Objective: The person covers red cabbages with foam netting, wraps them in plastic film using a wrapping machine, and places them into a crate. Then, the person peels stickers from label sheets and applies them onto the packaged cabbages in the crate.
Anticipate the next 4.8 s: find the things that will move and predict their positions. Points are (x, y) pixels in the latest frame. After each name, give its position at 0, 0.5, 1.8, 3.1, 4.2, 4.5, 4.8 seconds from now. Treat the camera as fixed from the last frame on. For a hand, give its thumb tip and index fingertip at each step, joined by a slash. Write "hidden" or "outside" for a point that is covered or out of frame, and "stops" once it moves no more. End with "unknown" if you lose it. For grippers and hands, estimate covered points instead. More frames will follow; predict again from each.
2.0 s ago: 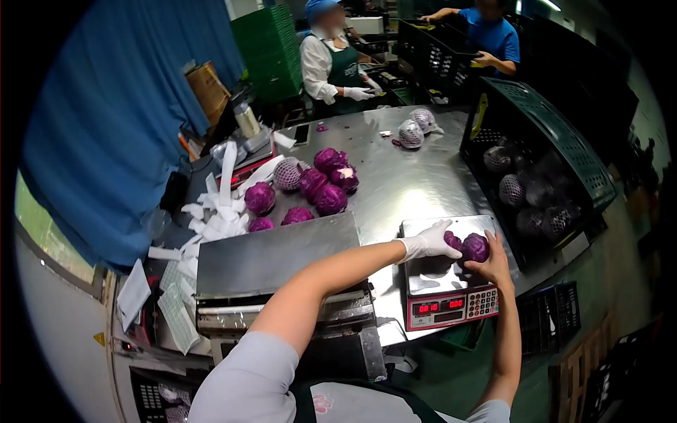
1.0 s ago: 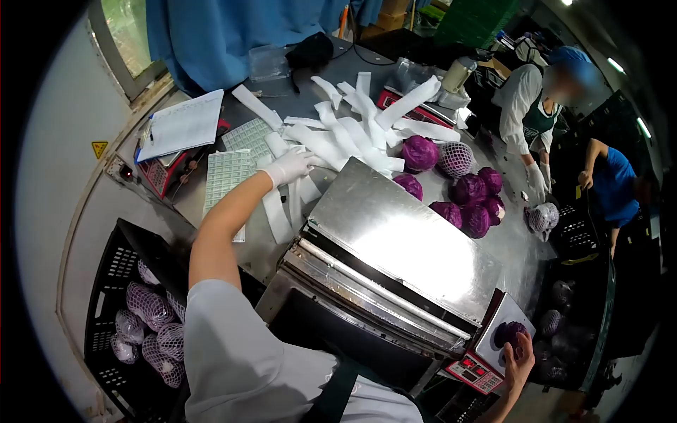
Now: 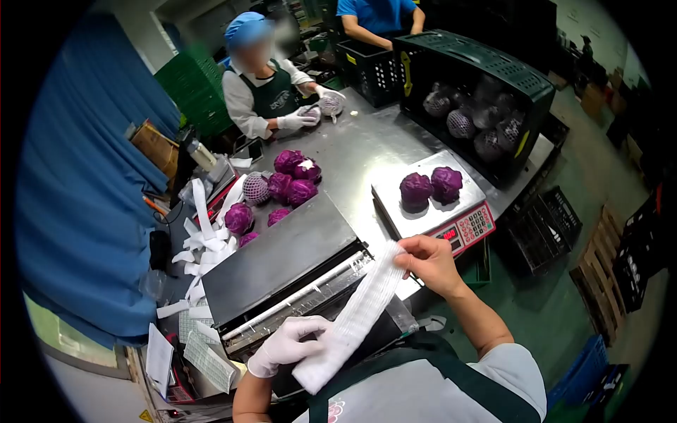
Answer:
pair of small red cabbages: (431, 187) (431, 187) (431, 187) (437, 193) (314, 213) (233, 256) (229, 263)
white foam net sleeve: (352, 315) (450, 281) (446, 189) (442, 190) (311, 206) (228, 258) (225, 263)
left hand: (328, 339)/(335, 327) (402, 269)/(404, 263) (401, 183)/(402, 187) (423, 176)/(425, 173) (320, 241)/(286, 202) (246, 270)/(234, 252) (271, 281)/(247, 259)
right hand: (396, 260)/(391, 250) (439, 228)/(432, 233) (474, 181)/(471, 175) (444, 178)/(430, 171) (325, 192)/(315, 174) (230, 225)/(237, 229) (227, 243)/(225, 240)

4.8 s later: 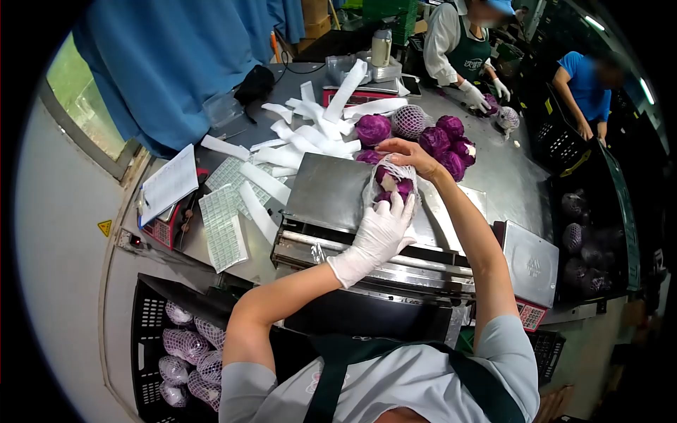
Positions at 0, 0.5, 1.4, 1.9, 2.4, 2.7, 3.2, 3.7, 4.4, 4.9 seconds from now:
pair of small red cabbages: (392, 185) (408, 207) (408, 207) (408, 197) (431, 231) (419, 198) (428, 196) (446, 291) (394, 361) (392, 358)
white foam net sleeve: (392, 182) (408, 207) (408, 207) (408, 197) (431, 231) (417, 198) (426, 196) (445, 291) (394, 361) (392, 358)
clear plastic film: hidden (379, 266) (450, 285) (397, 210) (414, 232) (406, 209) (411, 206) (421, 273) (389, 323) (386, 336)
left hand: (408, 235)/(411, 197) (367, 227)/(381, 211) (280, 257)/(278, 254) (370, 237)/(373, 182) (402, 257)/(393, 219) (410, 152)/(389, 178) (390, 179)/(387, 131) (400, 314)/(413, 239) (364, 314)/(364, 351) (327, 321)/(327, 325)
right hand: (390, 158)/(382, 150) (440, 202)/(441, 180) (569, 290)/(558, 300) (406, 250)/(423, 200) (428, 255)/(449, 209) (436, 165)/(436, 184) (413, 247)/(446, 189) (419, 315)/(459, 247) (423, 331)/(397, 354) (435, 326)/(439, 336)

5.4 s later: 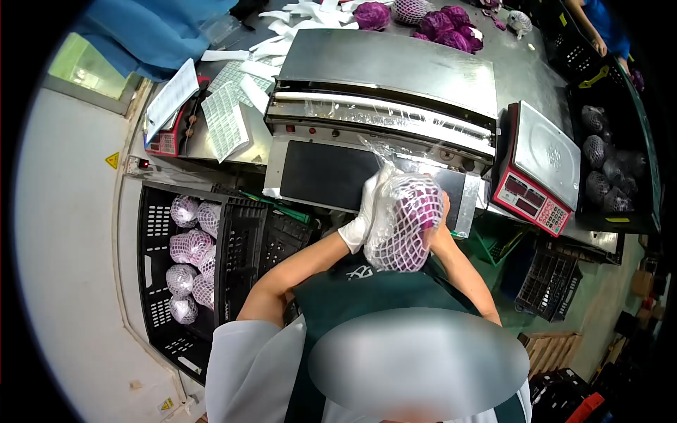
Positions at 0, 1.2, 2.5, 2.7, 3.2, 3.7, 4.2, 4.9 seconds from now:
pair of small red cabbages: (405, 222) (375, 287) (179, 320) (211, 320) (211, 312) (181, 260) stops
white foam net sleeve: (405, 222) (375, 284) (179, 320) (211, 320) (211, 312) (181, 260) stops
red cabbage with white stem: (471, 38) (471, 38) (471, 38) (471, 38) (471, 38) (471, 38) (471, 37) (543, 87)
clear plastic film: (400, 209) (373, 264) (178, 321) (211, 320) (211, 312) (181, 260) hidden hidden
left hand: (391, 170)/(402, 176) (305, 200)/(295, 179) (159, 328)/(167, 311) (189, 321)/(202, 311) (190, 314)/(192, 320) (227, 144)/(227, 137) (266, 69)/(270, 69) (279, 43)/(282, 34)
right hand: (407, 191)/(416, 188) (306, 288)/(309, 288) (267, 231)/(268, 218) (281, 231)/(280, 222) (317, 220)/(315, 211) (498, 89)/(494, 77) (471, 32)/(488, 38) (552, 83)/(545, 82)

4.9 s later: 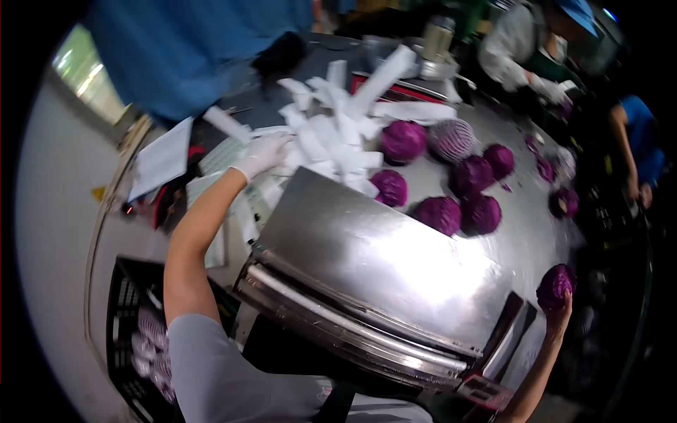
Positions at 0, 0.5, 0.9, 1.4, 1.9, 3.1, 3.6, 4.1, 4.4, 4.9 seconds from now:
red cabbage with white stem: (556, 288) (548, 349) (544, 360) (544, 360) (544, 360) outside (334, 419) (404, 279) (408, 297) (408, 297)
white foam net sleeve: (291, 148) (346, 82) outside outside outside outside outside (413, 285) (413, 300) (413, 300)
clear plastic film: hidden hidden hidden hidden hidden hidden hidden (368, 352) (380, 351) outside
left hand: (282, 154)/(289, 139) (331, 79)/(339, 73) (471, 413)/(474, 405) outside/(470, 419) (530, 412)/(524, 402) outside (311, 398)/(345, 395) (387, 226)/(381, 216) (320, 331)/(337, 334) (267, 400)/(268, 401)
right hand: (568, 291)/(562, 279) (540, 355)/(559, 346) (532, 417)/(562, 392) outside (510, 410)/(515, 404) outside outside/(408, 378) (444, 282)/(443, 254) (441, 366)/(434, 357) outside

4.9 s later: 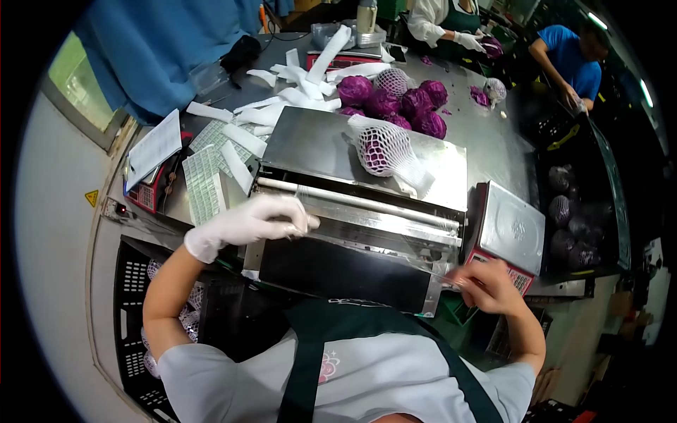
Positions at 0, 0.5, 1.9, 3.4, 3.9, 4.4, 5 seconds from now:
red cabbage with white stem: (383, 149) (383, 146) (362, 292) (397, 356) (437, 318) (224, 337) (178, 392)
white foam net sleeve: (387, 152) (383, 146) (362, 292) (398, 354) (437, 318) (223, 338) (178, 392)
clear plastic film: (376, 245) (380, 158) (356, 272) (398, 347) (438, 317) (231, 330) (181, 392)
left hand: (298, 226)/(300, 230) (370, 176)/(377, 122) (327, 284)/(325, 294) (424, 302)/(436, 304) (346, 293)/(357, 289) (215, 360)/(209, 311) (173, 380)/(168, 386)
right hand: (461, 278)/(459, 280) (388, 184)/(409, 129) (411, 284)/(410, 308) (335, 373)/(343, 363) (440, 286)/(415, 291) (244, 316)/(228, 278) (287, 303)/(287, 296)

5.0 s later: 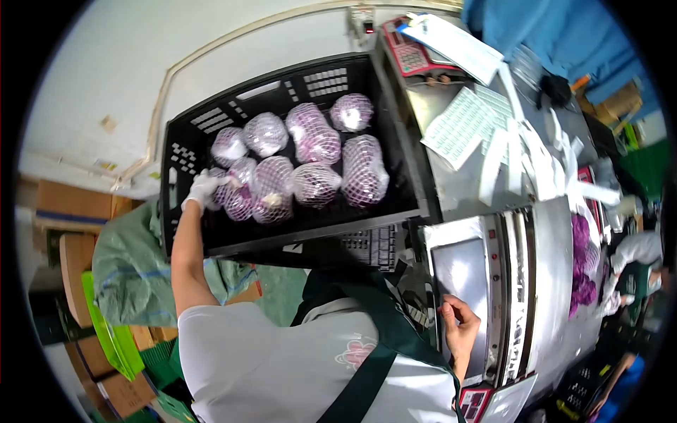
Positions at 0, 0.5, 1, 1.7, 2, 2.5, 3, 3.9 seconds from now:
round red cabbage: (576, 314) (576, 314) (576, 314) (569, 346) (538, 398) (519, 401) stops
white foam net sleeve: hidden hidden hidden hidden hidden (545, 156) (550, 366) (479, 412)
left hand: (227, 178)/(212, 171) (437, 166)/(441, 155) (474, 302)/(480, 301) (480, 300)/(483, 300) (559, 215)/(561, 211) (540, 165)/(543, 167) (558, 348)/(559, 353) outside/(494, 418)
right hand: (445, 306)/(446, 299) (509, 364)/(512, 356) (580, 333)/(583, 331) (576, 353)/(576, 342) (545, 406)/(546, 395) (528, 409)/(524, 413) (548, 393)/(565, 391) (496, 415)/(498, 413)

